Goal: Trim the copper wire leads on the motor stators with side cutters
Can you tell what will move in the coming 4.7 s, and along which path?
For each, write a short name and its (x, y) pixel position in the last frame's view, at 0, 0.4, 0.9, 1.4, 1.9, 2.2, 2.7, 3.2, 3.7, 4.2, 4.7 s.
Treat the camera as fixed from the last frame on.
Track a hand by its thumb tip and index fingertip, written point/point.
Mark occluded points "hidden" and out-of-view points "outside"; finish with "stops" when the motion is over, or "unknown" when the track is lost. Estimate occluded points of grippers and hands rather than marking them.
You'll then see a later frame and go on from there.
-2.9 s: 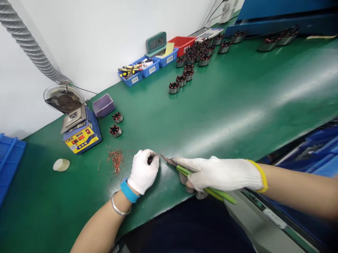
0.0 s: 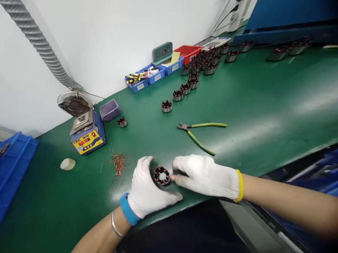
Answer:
copper-wound motor stator: (161, 176) (159, 176) (159, 176) (160, 178) (162, 177) (163, 177) (164, 182) (167, 181) (165, 181) (166, 174) (167, 176)
left hand: (171, 186)/(153, 159) (169, 180)/(150, 153) (168, 184)/(152, 151) (168, 185)/(151, 149) (169, 184)/(154, 151) (169, 183)/(165, 161) (167, 182)/(170, 182) (167, 180)/(169, 183) (172, 189)/(164, 164) (166, 187)/(164, 177) (161, 179)/(169, 169)
right hand: (174, 175)/(178, 174) (175, 176)/(180, 181) (174, 163)/(177, 165) (174, 162)/(178, 166) (177, 179)/(172, 172) (178, 177)/(177, 180) (180, 178)/(182, 182) (177, 182)/(178, 180) (176, 181)/(176, 186) (178, 179)/(181, 183) (179, 180)/(185, 184)

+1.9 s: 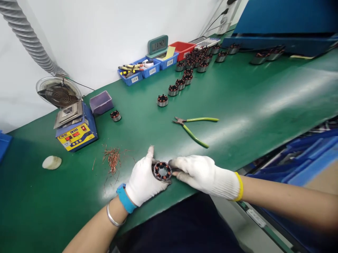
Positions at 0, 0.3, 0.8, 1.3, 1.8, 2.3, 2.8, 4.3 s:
copper-wound motor stator: (162, 171) (163, 172) (164, 177) (165, 176) (163, 176) (163, 168) (167, 169) (153, 166)
left hand: (167, 178)/(152, 146) (168, 177)/(164, 155) (166, 176)/(169, 176) (166, 175)/(169, 177) (171, 183)/(163, 159) (168, 181)/(166, 171) (164, 173)/(169, 163) (163, 176)/(155, 157)
right hand: (175, 172)/(169, 166) (176, 171)/(175, 174) (180, 172)/(182, 175) (178, 175)/(178, 173) (175, 175)/(175, 179) (181, 172)/(183, 176) (181, 173)/(187, 177) (164, 163)/(158, 159)

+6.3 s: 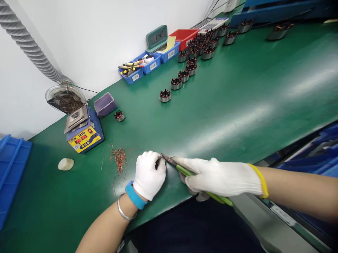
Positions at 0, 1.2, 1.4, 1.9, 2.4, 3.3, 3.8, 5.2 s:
green-handled side cutters: (189, 174) (189, 122) (189, 116) (190, 116) (194, 114) stops
copper-wound motor stator: (158, 163) (157, 101) stops
copper-wound motor stator: (119, 116) (119, 116) (119, 116) (126, 116) (163, 168) (167, 169) stops
left hand: (159, 159)/(161, 162) (194, 138)/(169, 122) (152, 144)/(135, 132) (135, 116)/(129, 120) (173, 174)/(152, 149) (171, 173)/(154, 145) (171, 176)/(154, 143) (173, 178)/(165, 153)

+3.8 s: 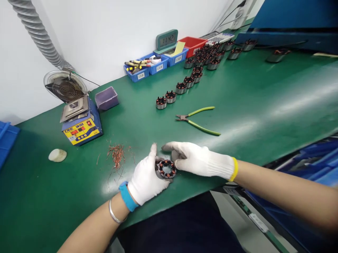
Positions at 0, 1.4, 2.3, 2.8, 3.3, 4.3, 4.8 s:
copper-wound motor stator: (166, 169) (166, 171) (166, 172) (167, 175) (168, 177) stops
left hand: (169, 177)/(155, 143) (171, 179)/(165, 154) (170, 175)/(171, 167) (171, 177)/(172, 174) (172, 176)/(174, 176) (171, 176)/(173, 177) (171, 187)/(172, 165)
right hand: (175, 162)/(163, 149) (179, 171)/(179, 172) (187, 161)/(182, 152) (178, 171)/(187, 178) (190, 172)/(195, 178) (181, 173)/(182, 177) (179, 177)/(181, 183)

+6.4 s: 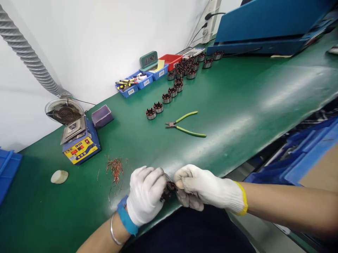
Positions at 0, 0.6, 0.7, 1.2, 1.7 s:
green-handled side cutters: (182, 124) (182, 124) (182, 124) (181, 132) (182, 135)
copper-wound motor stator: (168, 188) (160, 177) (153, 176) (149, 172) (147, 169)
left hand: (160, 184)/(169, 178) (165, 186)/(159, 171) (162, 183)/(153, 165) (151, 171)/(153, 174) (151, 167)/(153, 172)
right hand: (175, 183)/(181, 188) (184, 158)/(184, 160) (189, 140)/(187, 130) (185, 148)/(181, 123) (188, 141)/(179, 128)

